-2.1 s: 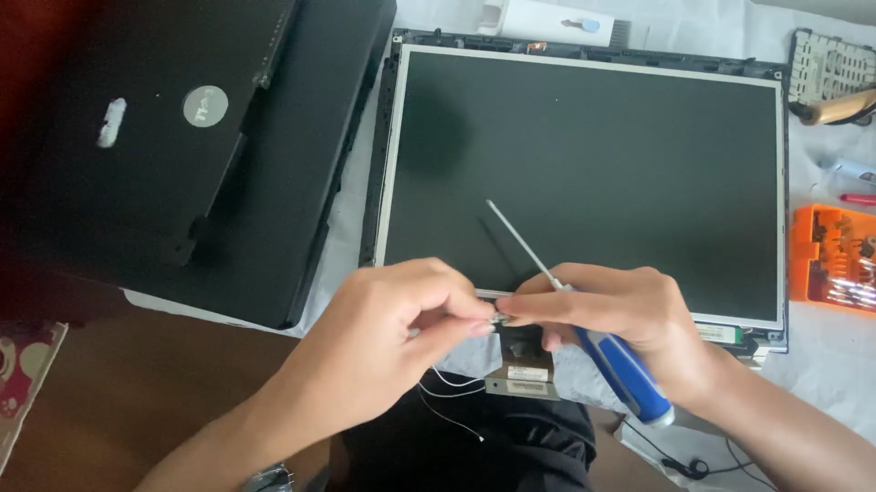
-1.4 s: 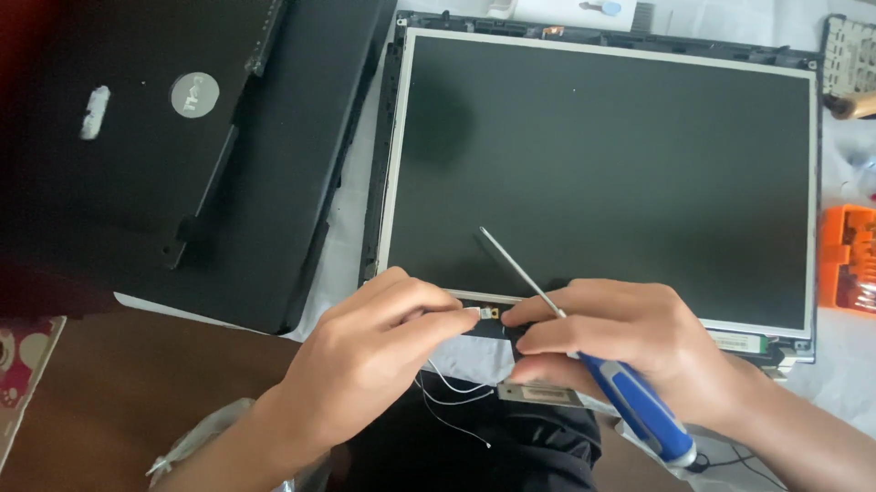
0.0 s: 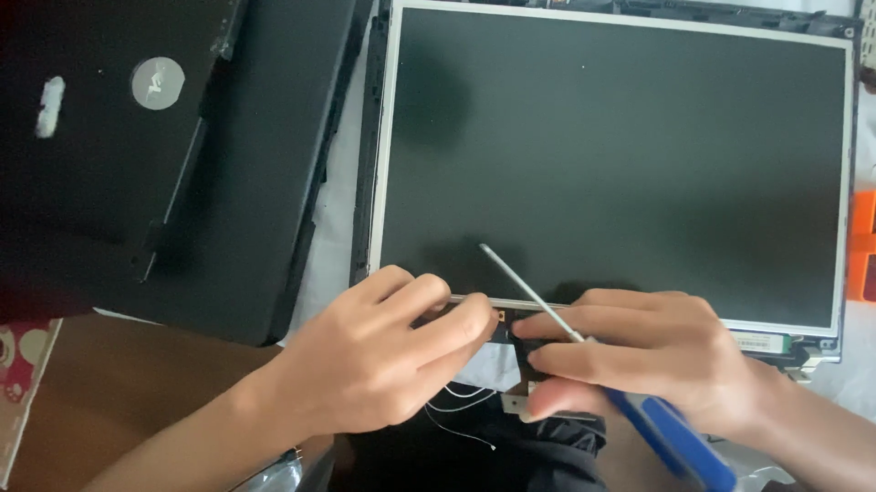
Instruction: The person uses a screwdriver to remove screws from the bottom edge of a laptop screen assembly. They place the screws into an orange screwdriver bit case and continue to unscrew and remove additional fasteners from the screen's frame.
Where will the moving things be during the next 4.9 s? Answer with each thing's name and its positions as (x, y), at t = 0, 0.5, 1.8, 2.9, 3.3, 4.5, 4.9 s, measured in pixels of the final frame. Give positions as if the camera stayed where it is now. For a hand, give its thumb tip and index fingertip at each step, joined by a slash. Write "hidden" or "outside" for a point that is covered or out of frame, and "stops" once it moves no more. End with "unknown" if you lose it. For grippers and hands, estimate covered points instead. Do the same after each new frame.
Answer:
blue and grey screwdriver: (624, 399) (640, 401) (596, 378) (598, 380) (604, 376) (591, 377) (590, 378)
display ribbon cable with metal connector: (523, 402) (532, 405) (545, 395) (545, 394) (549, 391) (542, 396) (544, 400)
left hand: (475, 321)/(467, 327) (469, 323)/(482, 321) (462, 320)/(480, 316) (460, 323)/(473, 320) (458, 323)/(474, 325) (477, 324)/(484, 325) (495, 318)/(485, 342)
right hand: (533, 412)/(546, 370) (536, 408)/(543, 369) (538, 321)/(512, 312) (546, 315)/(511, 310) (552, 316)/(515, 316) (546, 301)/(517, 313) (539, 304)/(519, 311)

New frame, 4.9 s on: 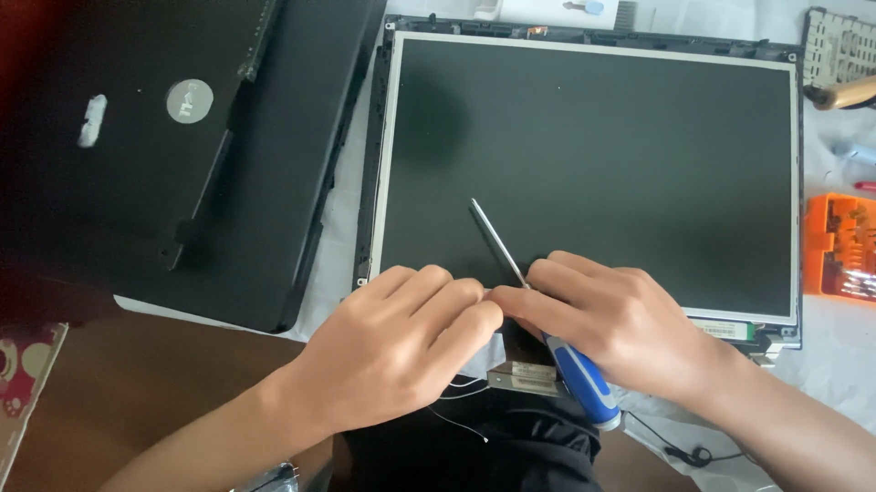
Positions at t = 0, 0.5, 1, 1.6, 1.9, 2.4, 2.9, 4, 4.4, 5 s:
blue and grey screwdriver: (567, 357) (569, 354) (566, 352) (567, 352) (573, 353) (585, 347) (604, 339) outside outside outside
display ribbon cable with metal connector: (526, 379) (530, 373) (524, 376) (523, 376) (525, 372) (527, 366) (527, 356) hidden hidden hidden
left hand: (480, 300)/(471, 321) (484, 330)/(471, 350) (467, 315)/(454, 336) (464, 292)/(478, 319) (463, 301)/(460, 334) (457, 304)/(452, 329) (461, 300)/(457, 329) (824, 215)/(803, 210) (808, 215)/(803, 217) (805, 217)/(810, 229)
right hand: (521, 292)/(503, 298) (528, 291)/(505, 302) (530, 289)/(496, 298) (536, 289)/(495, 299) (531, 293)/(497, 299) (514, 311)/(497, 288) (511, 344)/(506, 290) outside outside outside

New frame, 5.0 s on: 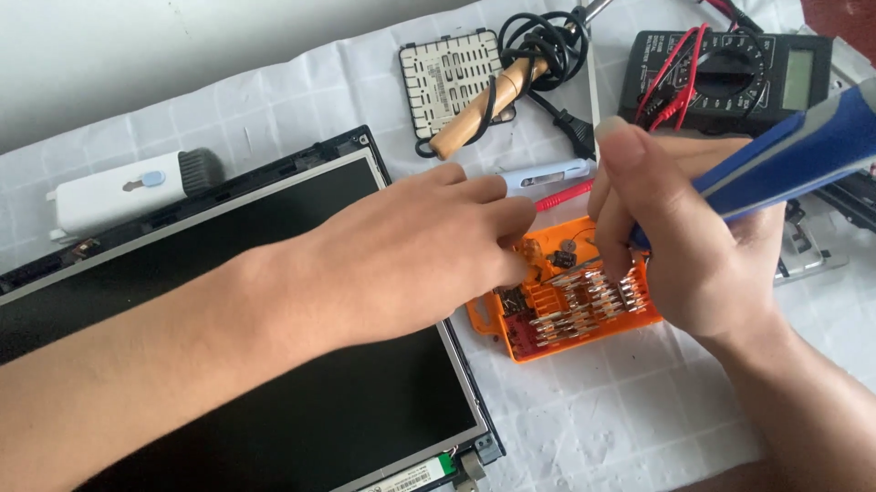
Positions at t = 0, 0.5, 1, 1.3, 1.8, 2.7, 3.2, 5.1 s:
blue and grey screwdriver: (753, 175) (749, 182) (753, 182) (757, 185) (753, 188) (755, 192) (739, 194) (552, 197)
laptop screen assembly: (205, 358) (205, 358) (205, 358) (205, 358) (205, 358) (205, 358) (205, 358) (277, 347)
left hand: (479, 276)/(495, 281) (501, 293)/(526, 252) (513, 297)/(519, 263) (514, 284)/(513, 261) (516, 301)/(511, 287) (494, 305)/(513, 312) (505, 314)/(510, 304) outside
right hand: (616, 129)/(619, 275) (619, 133)/(624, 273) (622, 133)/(623, 274) (615, 138)/(624, 282) (603, 146)/(612, 281) (598, 159)/(622, 289) (595, 151)/(605, 284) (582, 266)/(571, 267)

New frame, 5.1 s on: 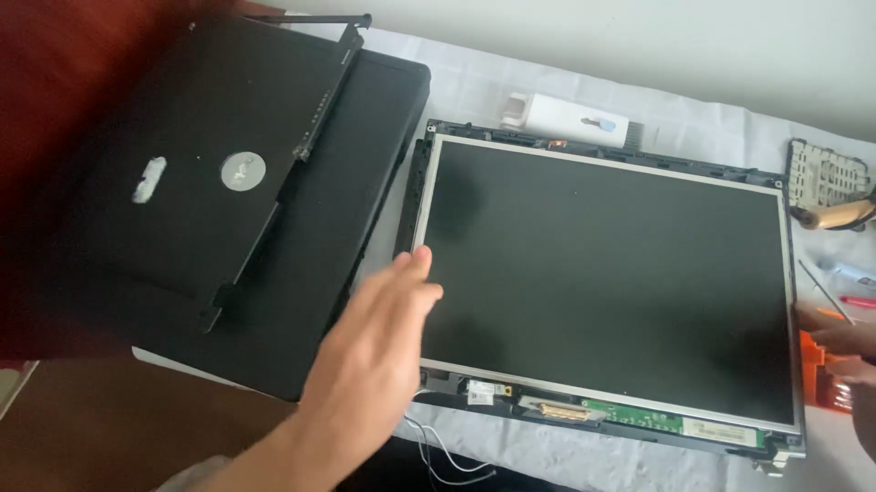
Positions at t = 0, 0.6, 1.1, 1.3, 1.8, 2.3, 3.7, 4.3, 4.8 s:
blue and grey screwdriver: (835, 301) (840, 311) (829, 330) (807, 334) (700, 353) (644, 413) (625, 413) outside outside
laptop screen assembly: (608, 280) (613, 277) (596, 273) (596, 271) stops
small circuit card with white wires: (486, 392) (486, 392) (486, 392) (486, 392) (486, 392) hidden (505, 378) hidden hidden
display ribbon cable with metal connector: (561, 410) (561, 410) (561, 410) (561, 410) (561, 410) (529, 465) (534, 463) (568, 425) hidden
left hand: (406, 310)/(438, 295) (405, 313)/(424, 293) (388, 292)/(404, 280) (347, 286)/(358, 271) (451, 377)/(461, 377) (504, 386)/(508, 387) (488, 377)/(500, 374) (595, 398)/(568, 390) (866, 368)/(848, 369)
right hand: (827, 367)/(819, 362) (797, 370)/(798, 343) (809, 373)/(765, 343) unknown

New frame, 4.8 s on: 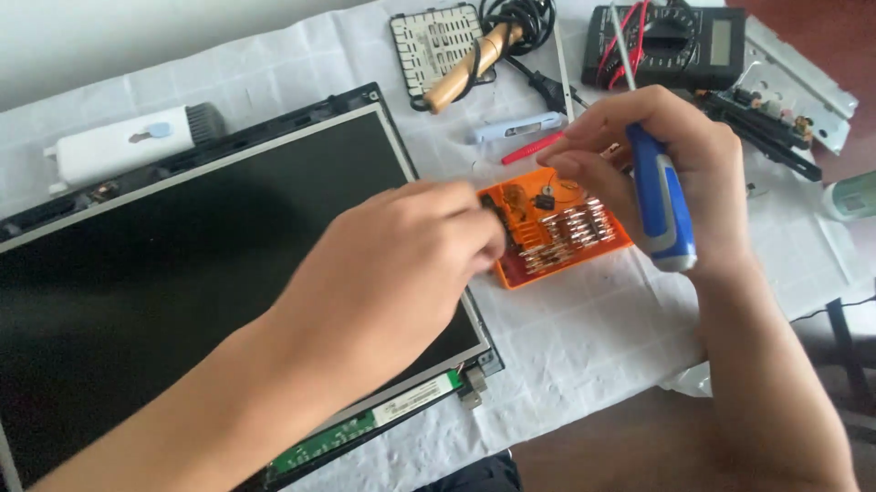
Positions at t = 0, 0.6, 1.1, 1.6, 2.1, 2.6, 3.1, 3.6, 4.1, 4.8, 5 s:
blue and grey screwdriver: (654, 178) (658, 184) (667, 189) (681, 188) (692, 179) (683, 183) (680, 185) (681, 183) (675, 186) (668, 190) (648, 207)
left hand: (483, 258)/(475, 265) (490, 227)/(506, 223) (479, 241)/(500, 235) (464, 211)/(484, 219) (461, 211)/(492, 205) (472, 216)/(479, 227) (489, 211)/(487, 224) (487, 210)/(496, 230) (496, 205)/(485, 216) (477, 179)/(465, 191) (384, 199)/(354, 219)
right hand: (553, 161)/(577, 138) (577, 152)/(579, 138) (590, 151)/(587, 137) (607, 146)/(597, 135) (638, 122)/(612, 132) (628, 131)/(602, 138) (626, 133)/(600, 140) (626, 132)/(601, 138) (620, 134)/(596, 139) (612, 137)/(592, 144) (586, 163)/(565, 160)

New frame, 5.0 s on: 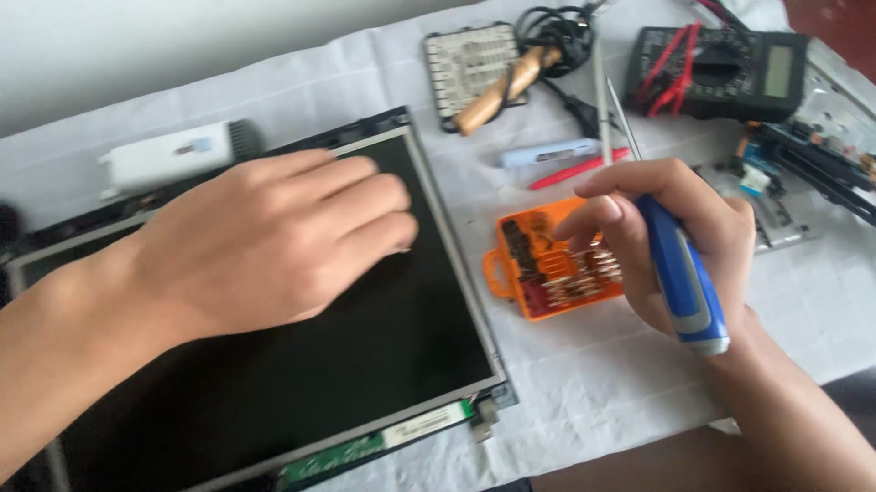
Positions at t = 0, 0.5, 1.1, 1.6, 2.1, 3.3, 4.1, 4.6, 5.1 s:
blue and grey screwdriver: (671, 253) (357, 390) (198, 408) (158, 412) outside outside outside (230, 440) outside
left hand: (396, 223)/(366, 240) (185, 360)/(179, 372) (122, 403)/(114, 409) (96, 429)/(107, 413) outside outside outside outside outside
right hand: (605, 202)/(586, 194) (276, 397)/(296, 381) (155, 412)/(151, 401) (131, 421)/(112, 406) outside outside outside/(181, 472) (177, 419)/(244, 440) (170, 479)/outside

